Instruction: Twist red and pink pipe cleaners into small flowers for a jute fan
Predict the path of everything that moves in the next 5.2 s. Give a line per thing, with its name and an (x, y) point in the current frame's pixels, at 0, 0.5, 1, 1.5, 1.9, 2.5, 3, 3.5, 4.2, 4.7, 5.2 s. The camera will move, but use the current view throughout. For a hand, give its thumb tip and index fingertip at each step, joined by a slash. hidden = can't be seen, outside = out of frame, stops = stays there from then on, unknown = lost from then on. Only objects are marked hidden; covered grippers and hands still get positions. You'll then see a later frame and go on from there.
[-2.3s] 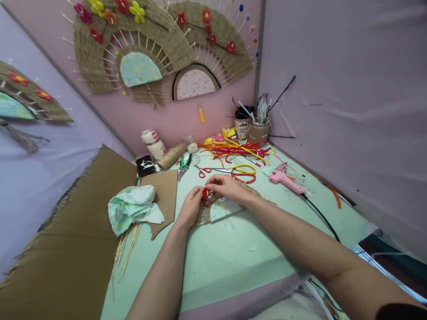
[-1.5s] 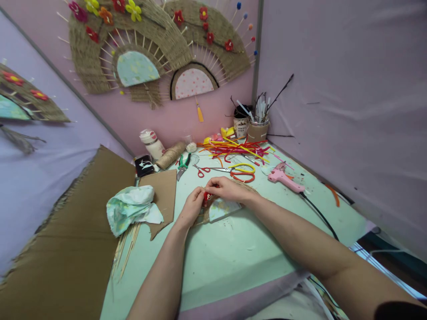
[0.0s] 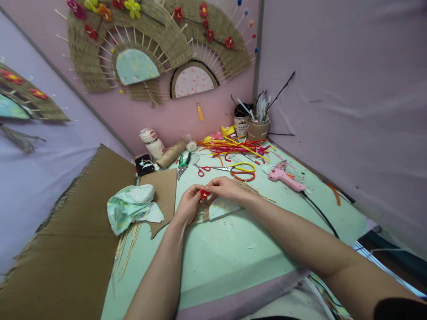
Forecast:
small red pipe cleaner flower: (204, 194) (199, 186) (191, 182) (189, 175) stops
short red pipe cleaner piece: hidden hidden hidden hidden (216, 190) (216, 186) (214, 179) (235, 159) hidden hidden hidden
left hand: (206, 190)/(204, 190) (200, 187)/(198, 185) (190, 186)/(187, 181) (185, 175)/(186, 171) (182, 180)/(184, 177) (177, 181)/(181, 177) (180, 182)/(184, 178) stops
right hand: (202, 188)/(205, 193) (204, 180)/(207, 187) (206, 179)/(207, 186) (209, 177)/(210, 184) (211, 177)/(214, 184) (220, 175)/(217, 173) (219, 176)/(218, 178) (242, 156)/(238, 155) (242, 149)/(239, 150) (232, 154)/(227, 151) (209, 160)/(205, 158)

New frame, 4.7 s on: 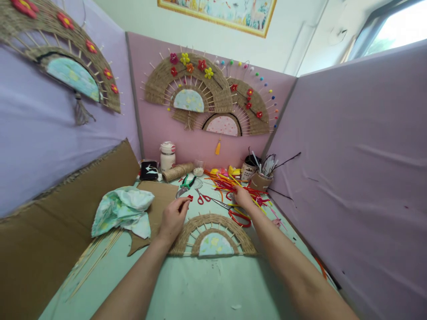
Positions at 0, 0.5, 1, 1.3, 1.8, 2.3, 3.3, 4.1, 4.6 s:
long red pipe cleaner: hidden (214, 194) (196, 214) (180, 231) (196, 243) (194, 243) (187, 246) (187, 241) (185, 242)
left hand: (188, 202)/(191, 200) (188, 202)/(190, 199) (190, 199)/(198, 203) (193, 205)/(198, 205) (213, 226)/(217, 231) (213, 223)/(214, 229) (207, 214)/(204, 218) stops
right hand: (235, 193)/(231, 189) (217, 192)/(214, 188) (200, 231)/(194, 230) (198, 237)/(191, 230) (221, 211)/(214, 203) (218, 215)/(209, 212) (211, 222)/(203, 216) (208, 220)/(203, 211) (211, 218)/(205, 210)

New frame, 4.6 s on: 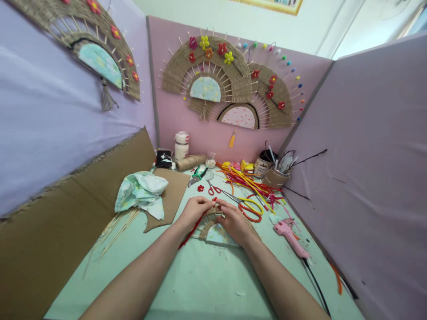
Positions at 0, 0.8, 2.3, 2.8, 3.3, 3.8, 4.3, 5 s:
long red pipe cleaner: (195, 227) (206, 242) (200, 253) (203, 249) (207, 248) (204, 243) stops
left hand: (216, 202)/(213, 207) (218, 205)/(217, 205) (223, 214)/(223, 213) (220, 209)/(221, 213) (224, 209)/(222, 214) (224, 206)/(221, 208) (217, 202)/(215, 205) (223, 209)/(218, 205)
right hand: (221, 207)/(216, 199) (226, 204)/(221, 200) (225, 210)/(224, 210) stops

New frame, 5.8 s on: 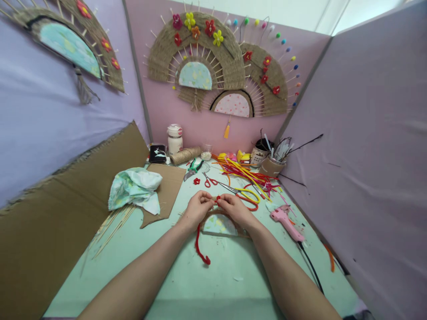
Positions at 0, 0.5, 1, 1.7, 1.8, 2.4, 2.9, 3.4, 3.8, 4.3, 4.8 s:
long red pipe cleaner: (197, 234) (204, 229) (199, 229) (221, 223) (221, 223) (221, 223) (228, 218) stops

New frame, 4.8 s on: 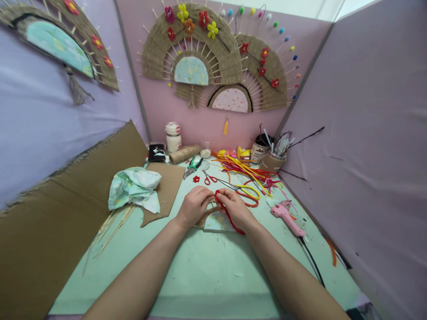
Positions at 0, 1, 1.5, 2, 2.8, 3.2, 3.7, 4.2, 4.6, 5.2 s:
long red pipe cleaner: (227, 212) (215, 197) (217, 196) (218, 197) (215, 196) (228, 211) (213, 203) (214, 199) (231, 218) (228, 220)
left hand: (214, 197)/(218, 197) (213, 198)/(213, 201) (215, 196)/(213, 199) (214, 197)/(213, 199) (212, 197)/(213, 193) (213, 197)/(217, 198) (209, 203)/(208, 207) (213, 197)/(208, 204) (212, 191)/(212, 196) (216, 192)/(218, 195)
right hand: (216, 193)/(218, 197) (214, 196)/(215, 200) (216, 194)/(217, 198) (215, 196)/(217, 202) (215, 196)/(217, 202) (215, 196)/(218, 202) (212, 204)/(212, 208) (212, 199)/(215, 205) (216, 194)/(218, 199) (218, 193)/(216, 192)

